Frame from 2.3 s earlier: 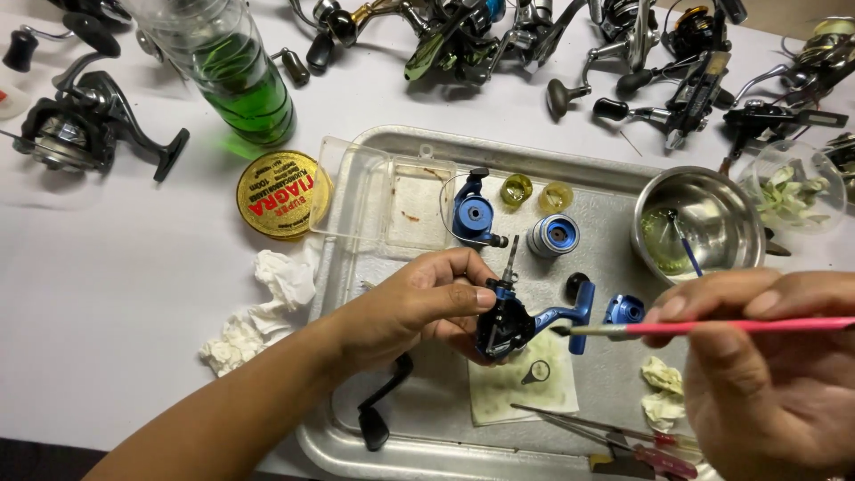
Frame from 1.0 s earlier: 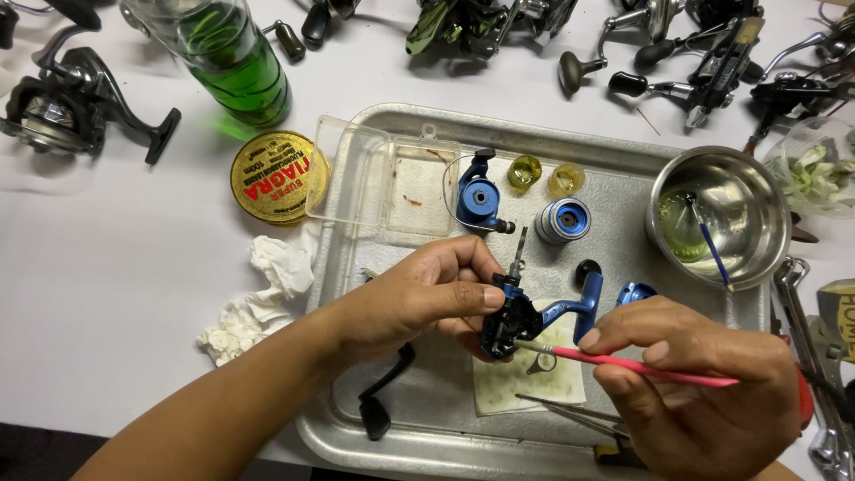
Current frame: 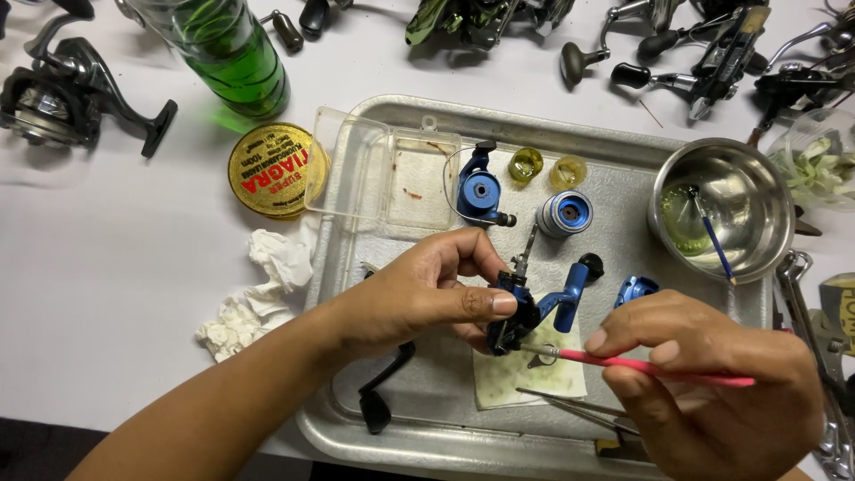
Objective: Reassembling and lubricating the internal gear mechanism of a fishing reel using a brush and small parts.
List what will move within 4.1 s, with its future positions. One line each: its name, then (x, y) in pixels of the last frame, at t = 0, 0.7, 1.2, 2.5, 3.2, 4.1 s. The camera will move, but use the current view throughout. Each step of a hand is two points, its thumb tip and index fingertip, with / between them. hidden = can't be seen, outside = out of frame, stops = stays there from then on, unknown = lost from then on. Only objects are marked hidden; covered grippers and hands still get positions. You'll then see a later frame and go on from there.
blue fishing reel body: (517, 314) (520, 314) (523, 321) stops
pink-handled brush: (632, 365) (634, 363) (633, 353) (645, 368) (632, 379) (635, 383)
right hand: (619, 373)/(659, 358) (617, 363)/(673, 351) (618, 357)/(665, 349) (631, 372)/(670, 366) (616, 382)/(655, 375) (614, 388)/(639, 409)

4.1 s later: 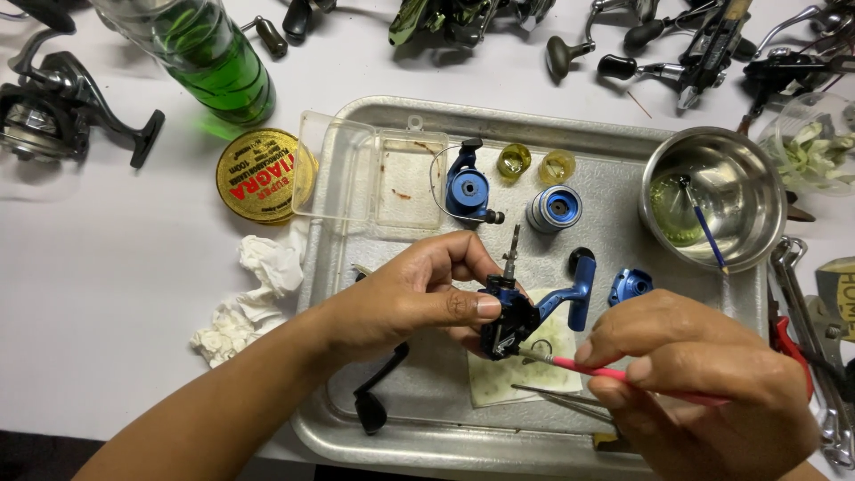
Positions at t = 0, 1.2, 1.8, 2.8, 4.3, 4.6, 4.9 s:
blue fishing reel body: (513, 321) (513, 324) (517, 340) (518, 336) (503, 390) (504, 388) (508, 368)
pink-handled brush: (621, 375) (657, 352) (756, 323) (729, 291) (618, 300) (616, 308) (761, 353)
left hand: (494, 306)/(493, 289) (491, 304)/(491, 288) (496, 316)/(511, 303) (501, 304)/(532, 278) (502, 349)/(503, 339) (506, 347)/(501, 339) (499, 327)/(524, 303)
right hand: (599, 381)/(627, 401) (647, 351)/(688, 344) (804, 326)/(781, 305) (704, 279)/(705, 271) (546, 337)/(539, 330) (569, 313)/(533, 326) (715, 328)/(667, 285)

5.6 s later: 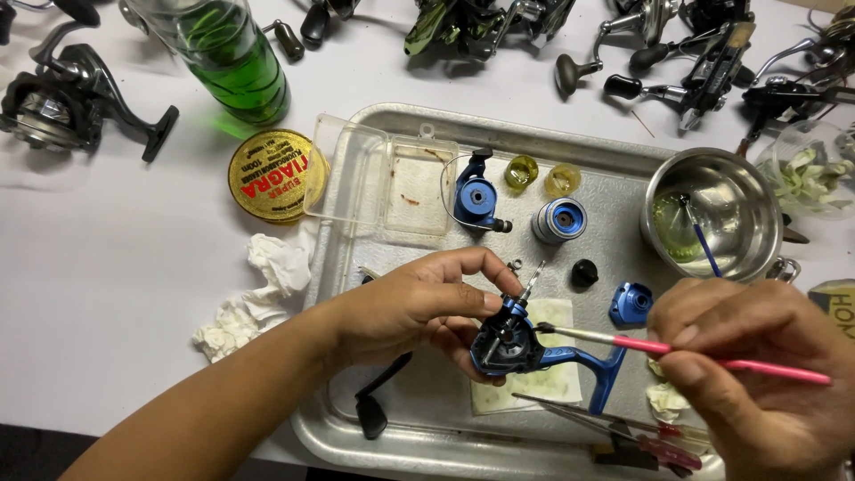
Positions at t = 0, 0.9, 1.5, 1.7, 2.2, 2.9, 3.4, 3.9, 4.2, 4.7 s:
pink-handled brush: (675, 351) (634, 352) (661, 352) (681, 336) (656, 332) (629, 345) (640, 342) (632, 345) (628, 340) (723, 318)
right hand: (673, 360)/(690, 348) (611, 352)/(637, 347) (644, 349)/(643, 335) (672, 353)/(681, 332) (633, 329)/(648, 326) (591, 338)/(608, 331) (603, 346)/(631, 338) (593, 344)/(620, 339) (592, 339)/(619, 334) (721, 329)/(698, 309)

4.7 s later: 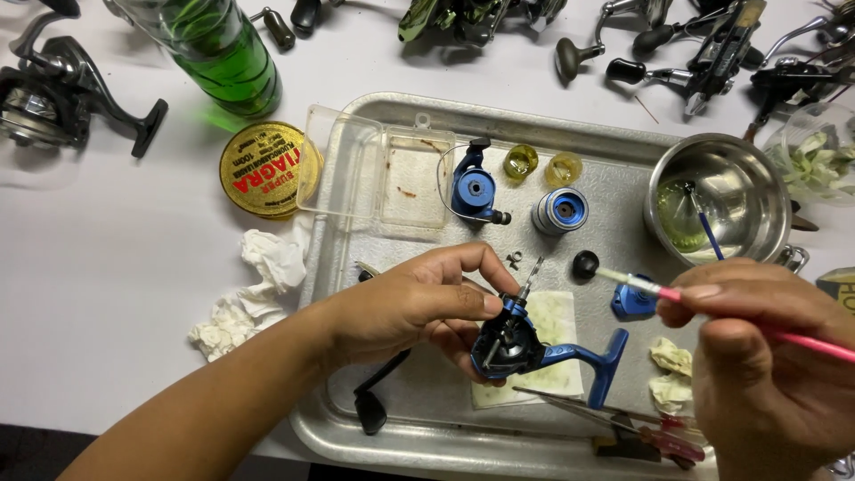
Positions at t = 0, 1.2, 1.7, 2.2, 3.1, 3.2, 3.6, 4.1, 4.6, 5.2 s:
blue fishing reel body: (512, 347) (504, 394) (504, 391) (504, 392) (512, 364) (514, 353) (510, 339) (513, 342) (515, 346) (515, 349)
pink-handled brush: (728, 311) (594, 307) (588, 311) (588, 312) (702, 267) (745, 269) (654, 334) (650, 330) (638, 319) (631, 318)
left hand: (502, 308)/(511, 296) (500, 346)/(521, 340) (500, 341)/(517, 341) (501, 339)/(521, 337) (503, 321)/(523, 311) (502, 311)/(524, 298) (497, 297)/(511, 287) (499, 302)/(510, 288) (500, 306)/(511, 292) (501, 309)/(510, 295)
right hand: (726, 323)/(702, 302) (547, 353)/(577, 334) (539, 347)/(565, 341) (544, 352)/(570, 336) (688, 276)/(669, 273) (753, 292)/(718, 268) (623, 343)/(631, 331) (608, 335)/(622, 324) (599, 322)/(613, 310) (598, 317)/(612, 313)

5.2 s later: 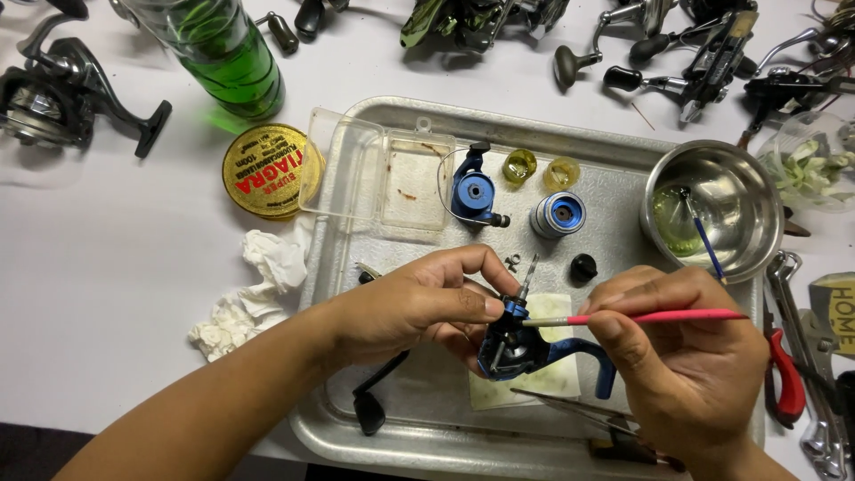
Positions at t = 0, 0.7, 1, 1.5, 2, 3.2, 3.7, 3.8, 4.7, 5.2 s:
pink-handled brush: (629, 318) (640, 319) (650, 327) (628, 350) (635, 361) (637, 347) (617, 314) (612, 311) (649, 345) (627, 379)
right hand: (597, 317)/(610, 313) (614, 308)/(632, 324) (615, 315)/(641, 329) (583, 346)/(608, 337) (586, 352)/(617, 348) (595, 354)/(616, 342) (592, 319)/(631, 307) (586, 312)/(624, 303) (607, 317)/(658, 332) (574, 350)/(594, 378)

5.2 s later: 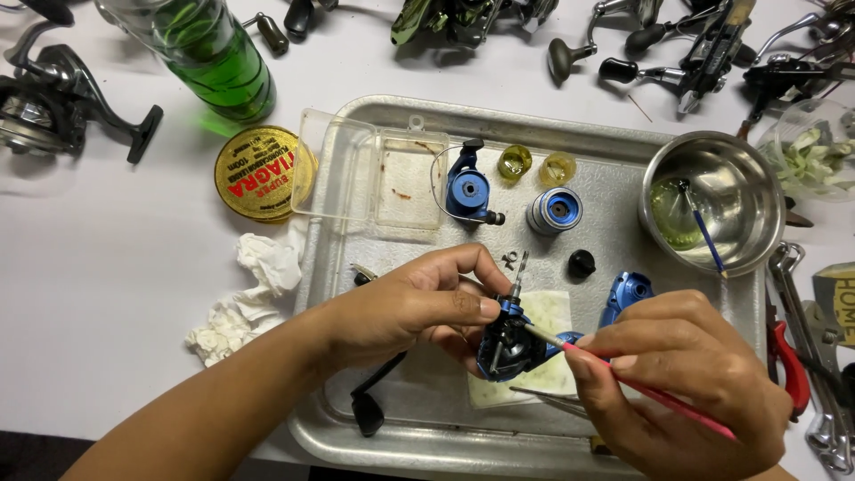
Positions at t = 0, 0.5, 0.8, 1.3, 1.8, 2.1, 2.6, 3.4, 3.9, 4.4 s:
blue fishing reel body: (514, 349) (516, 349) (514, 351) (514, 366) (509, 393) (506, 394) (504, 392) (502, 393) (509, 345) (507, 334)
pink-handled brush: (625, 378) (622, 381) (632, 387) (660, 283) (598, 291) (579, 302) (565, 305) (571, 315) (729, 286) (635, 315)
left hand: (498, 309)/(500, 296) (498, 311)/(499, 298) (497, 312)/(505, 300) (504, 327)/(521, 317) (497, 351)/(521, 339) (496, 347)/(518, 345) (495, 344)/(514, 341) (497, 346)/(517, 346) (493, 301)/(521, 291) (491, 293)/(509, 282)
right hand: (571, 349)/(591, 378) (569, 347)/(604, 385) (571, 350)/(617, 397) (624, 305)/(629, 286) (563, 343)/(582, 312) (546, 347)/(567, 327) (548, 338)/(556, 330) (535, 348)/(562, 341) (745, 312)/(699, 294) (608, 321)/(617, 306)

